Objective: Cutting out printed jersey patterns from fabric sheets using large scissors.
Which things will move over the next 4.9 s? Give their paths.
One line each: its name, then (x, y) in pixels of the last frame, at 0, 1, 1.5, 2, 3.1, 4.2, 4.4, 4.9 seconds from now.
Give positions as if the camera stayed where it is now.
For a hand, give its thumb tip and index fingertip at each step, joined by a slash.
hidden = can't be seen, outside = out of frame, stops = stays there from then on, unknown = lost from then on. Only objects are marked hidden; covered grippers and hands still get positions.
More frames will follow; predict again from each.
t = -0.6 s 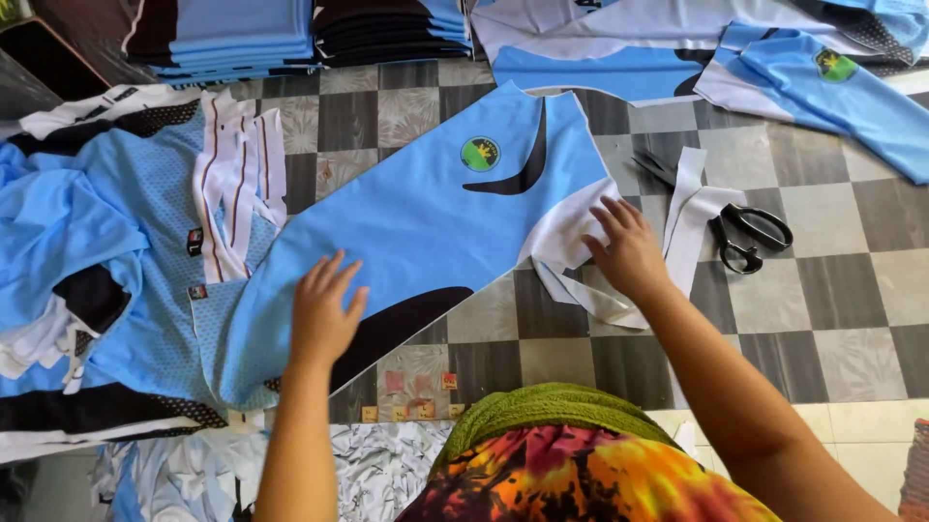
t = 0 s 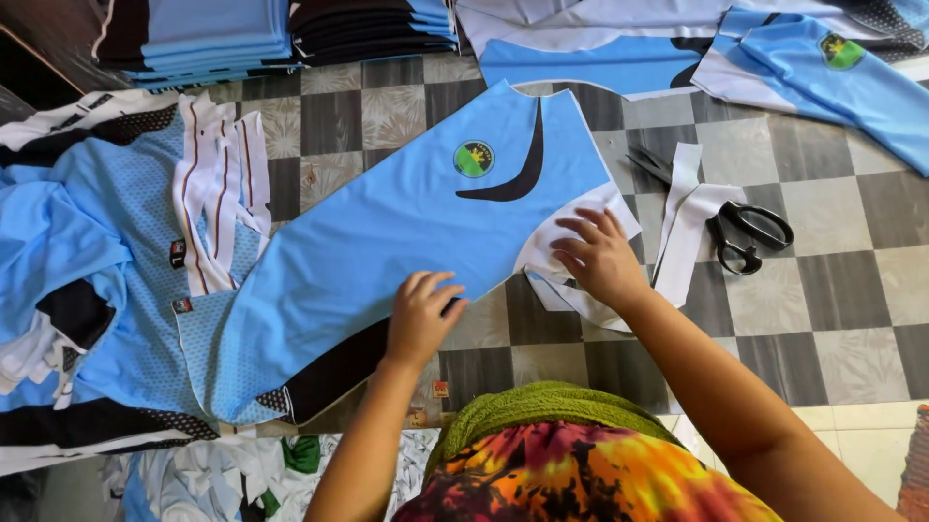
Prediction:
white fabric offcut strip: (627, 318) (627, 318) (627, 318) (627, 318) (627, 318) (627, 318) (627, 318) (656, 296)
left hand: (464, 299)/(460, 287) (479, 276)/(474, 276) (489, 283)/(484, 283) stops
right hand: (553, 255)/(553, 246) (521, 260)/(531, 251) (552, 253)/(548, 246) (603, 207)/(607, 206) (600, 165)/(605, 165) (601, 163)/(604, 160) (593, 164)/(603, 151) (569, 272)/(569, 254)

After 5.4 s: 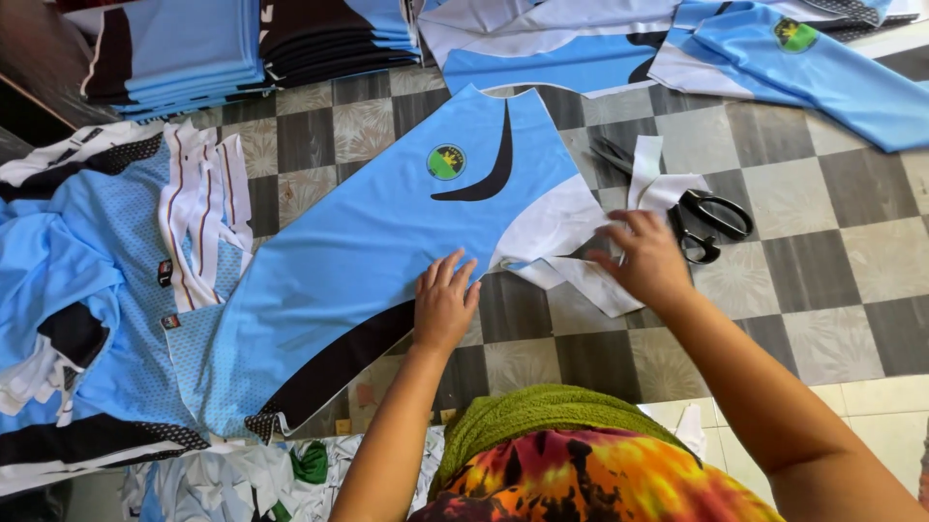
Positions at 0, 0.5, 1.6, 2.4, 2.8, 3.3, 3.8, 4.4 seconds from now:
large black scissors: (678, 203) (678, 203) (557, 397) (474, 323) (465, 323) (463, 320) (457, 306) (456, 295)
left hand: (477, 284)/(474, 264) (483, 277)/(475, 238) (468, 280)/(463, 277) (466, 278)/(463, 276) (458, 271)/(457, 263) (326, 247)/(315, 212) (322, 252)/(310, 214) (320, 249)/(307, 212)
right hand: (590, 257)/(593, 240) (605, 275)/(610, 267) (562, 463)/(557, 443) (466, 340)/(463, 358) (458, 338)/(451, 355) (453, 338)/(446, 352) (453, 319)/(439, 335) (445, 308)/(438, 326)

